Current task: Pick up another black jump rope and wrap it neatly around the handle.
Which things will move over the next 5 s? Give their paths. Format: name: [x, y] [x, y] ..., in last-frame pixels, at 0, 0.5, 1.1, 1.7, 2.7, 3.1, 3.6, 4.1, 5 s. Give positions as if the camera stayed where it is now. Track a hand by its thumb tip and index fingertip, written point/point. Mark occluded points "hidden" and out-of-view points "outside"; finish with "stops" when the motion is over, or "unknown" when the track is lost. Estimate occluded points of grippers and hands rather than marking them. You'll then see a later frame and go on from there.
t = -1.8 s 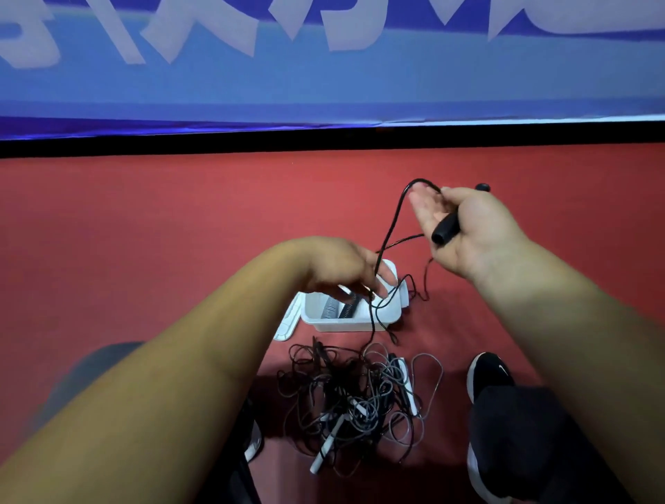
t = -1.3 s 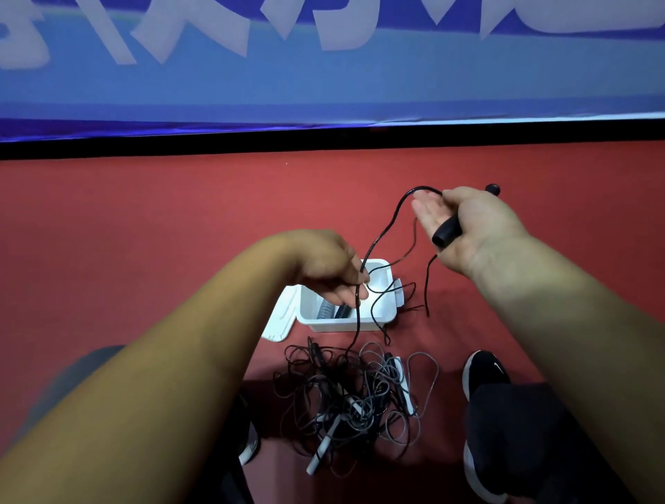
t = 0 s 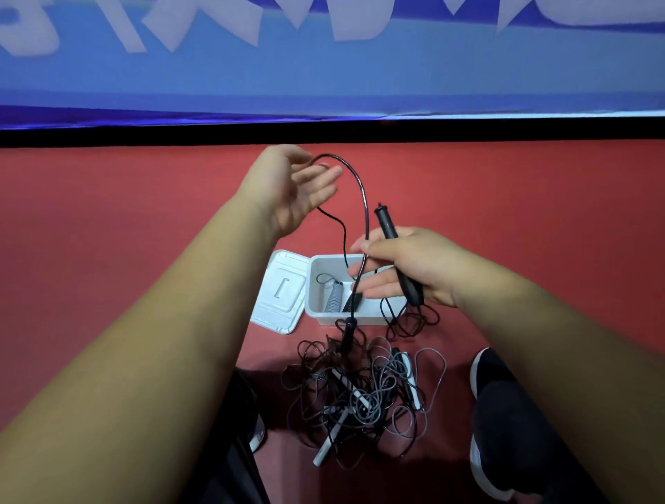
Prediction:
black jump rope: [395, 260] [419, 251] [423, 247] [400, 267] [392, 235] [393, 229] [401, 210] [397, 202] [402, 201]
left hand: [312, 164]/[323, 166] [354, 307]/[371, 311] [398, 235]/[391, 258] [370, 199]/[357, 254] [352, 215]/[367, 217] [354, 221]/[367, 232] [371, 165]/[372, 194] [352, 143]/[359, 175] [379, 179]/[376, 179]
right hand: [363, 247]/[356, 252] [417, 203]/[410, 201] [416, 199]/[405, 211] [359, 253]/[365, 277] [394, 252]/[403, 249] [397, 240]/[396, 247] [395, 220]/[396, 231] [396, 224]/[393, 203] [372, 232]/[391, 222]

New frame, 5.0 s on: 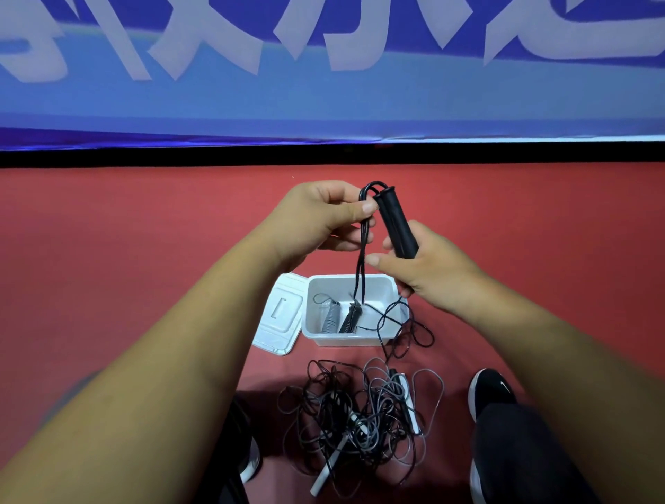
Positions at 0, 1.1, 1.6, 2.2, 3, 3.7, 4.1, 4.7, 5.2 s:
black jump rope: [396, 229] [392, 229] [402, 218] [468, 182] [472, 184] [406, 244] [370, 317] [407, 269] [403, 243]
left hand: [373, 209]/[371, 208] [376, 215]/[374, 211] [365, 185]/[369, 202] [407, 286]/[412, 301] [364, 218]/[375, 217] [355, 238]/[366, 225] [387, 276]/[391, 262] [394, 264]/[379, 267] [403, 222]/[394, 260]
right hand: [367, 259]/[385, 248] [374, 255]/[377, 242] [385, 243]/[383, 236] [443, 184]/[437, 183] [443, 177]/[435, 183] [403, 272]/[380, 274] [384, 365]/[369, 353] [408, 296]/[406, 291] [397, 273]/[405, 258]

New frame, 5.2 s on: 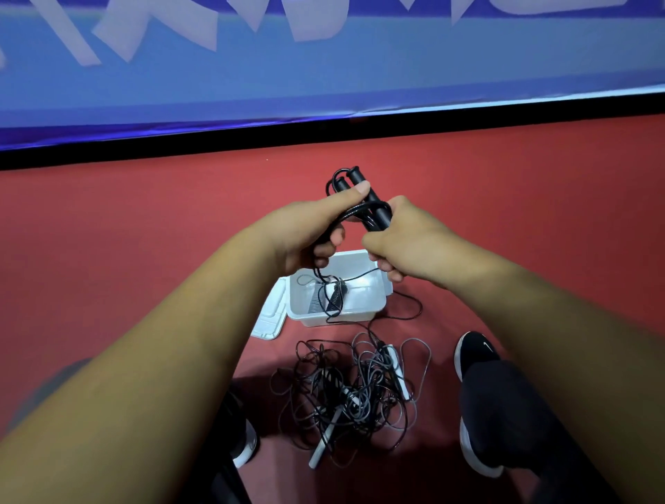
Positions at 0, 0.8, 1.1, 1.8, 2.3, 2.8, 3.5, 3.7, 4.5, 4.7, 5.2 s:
black jump rope: [372, 211] [374, 198] [398, 193] [400, 200] [409, 193] [398, 201] [373, 227] [365, 271] [383, 245] [380, 227] [387, 236]
left hand: [368, 188]/[363, 229] [380, 173]/[380, 198] [381, 183]/[374, 228] [370, 212]/[361, 233] [378, 220]/[378, 220] [377, 254]/[387, 258] [357, 239]/[357, 250] [368, 236]/[373, 234] [361, 252]/[392, 241] [356, 249]/[351, 244] [359, 232]/[345, 230]
right hand: [369, 243]/[376, 227] [361, 234]/[365, 223] [397, 226]/[389, 214] [401, 234]/[398, 220] [403, 226]/[403, 218] [389, 189]/[387, 214] [382, 243]/[380, 257] [385, 299]/[390, 303] [388, 263]/[385, 264] [389, 242]/[386, 248] [397, 255]/[401, 260]

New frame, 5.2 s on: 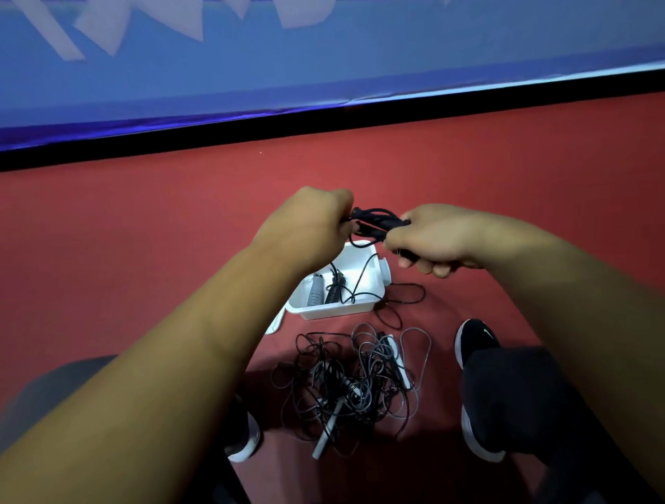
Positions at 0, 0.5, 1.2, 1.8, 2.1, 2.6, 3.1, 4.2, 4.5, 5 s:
black jump rope: [381, 225] [375, 183] [393, 173] [398, 170] [375, 186] [367, 203] [375, 189] [365, 266] [373, 268] [393, 226]
left hand: [353, 223]/[338, 221] [356, 204]/[352, 221] [355, 207]/[336, 205] [353, 169]/[344, 202] [345, 136]/[362, 182] [356, 155]/[358, 167] [345, 142]/[347, 183] [365, 235]/[364, 223] [368, 232]/[375, 219] [359, 257]/[373, 245]
right hand: [392, 245]/[397, 250] [362, 180]/[373, 205] [396, 160]/[387, 187] [400, 164]/[391, 176] [375, 177]/[369, 193] [369, 195]/[341, 213] [374, 184]/[369, 193] [380, 294]/[392, 299] [378, 295]/[379, 295] [397, 246]/[398, 249]

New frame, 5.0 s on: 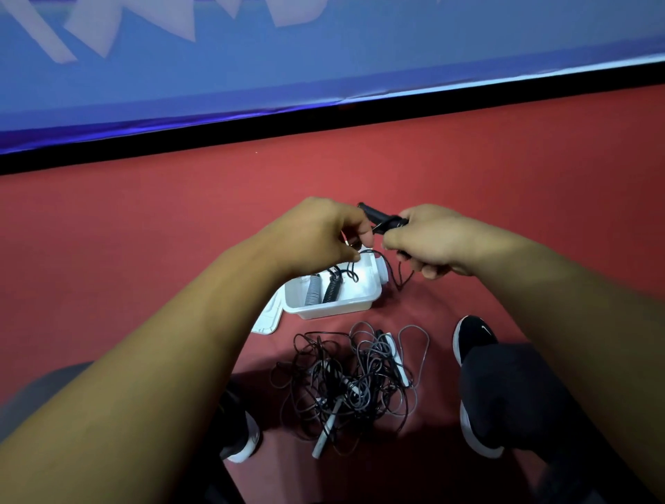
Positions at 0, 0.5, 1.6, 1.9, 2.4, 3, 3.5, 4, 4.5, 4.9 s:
black jump rope: [387, 224] [378, 196] [369, 202] [365, 257] [373, 220] [379, 193] [391, 185] [397, 181] [397, 184] [385, 193]
left hand: [353, 256]/[367, 244] [362, 213]/[354, 239] [346, 231]/[339, 233] [346, 221]/[342, 210] [346, 206]/[360, 185] [349, 209]/[348, 221] [349, 223]/[352, 222] [327, 210]/[334, 212] [357, 185]/[360, 205] [355, 180]/[366, 201]
right hand: [391, 244]/[393, 247] [375, 166]/[369, 206] [365, 190]/[356, 210] [359, 251]/[339, 272] [370, 225]/[382, 243] [382, 161]/[374, 197] [391, 155]/[385, 193] [398, 158]/[386, 188] [398, 159]/[386, 192] [383, 168]/[367, 199]

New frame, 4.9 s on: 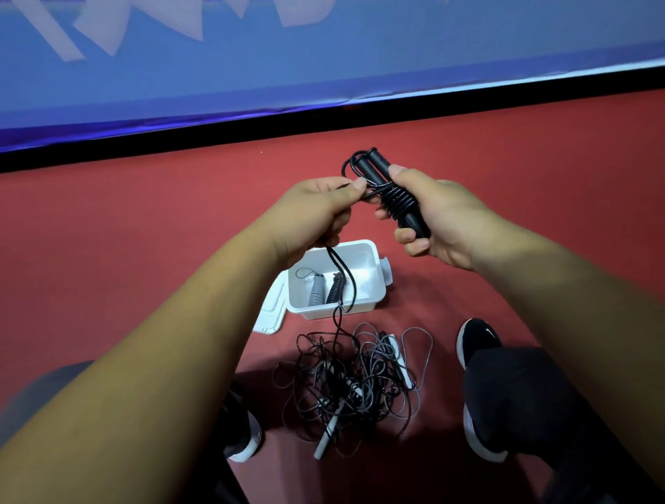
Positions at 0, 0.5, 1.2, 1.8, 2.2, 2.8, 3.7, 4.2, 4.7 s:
black jump rope: [393, 194] [396, 180] [367, 279] [391, 212] [376, 212] [381, 200] [339, 219] [346, 230] [346, 234]
left hand: [363, 181]/[374, 202] [363, 176]/[354, 226] [364, 224]/[364, 228] [356, 205]/[359, 201] [344, 235]/[339, 248] [330, 183]/[351, 213] [304, 171]/[318, 214] [313, 194]/[325, 208] [308, 198]/[323, 203]
right hand: [391, 169]/[375, 200] [398, 156]/[389, 183] [351, 263]/[364, 302] [387, 179]/[383, 211] [367, 183]/[370, 209] [373, 172]/[373, 194] [329, 190]/[329, 214] [338, 201]/[330, 224] [335, 204]/[326, 232]

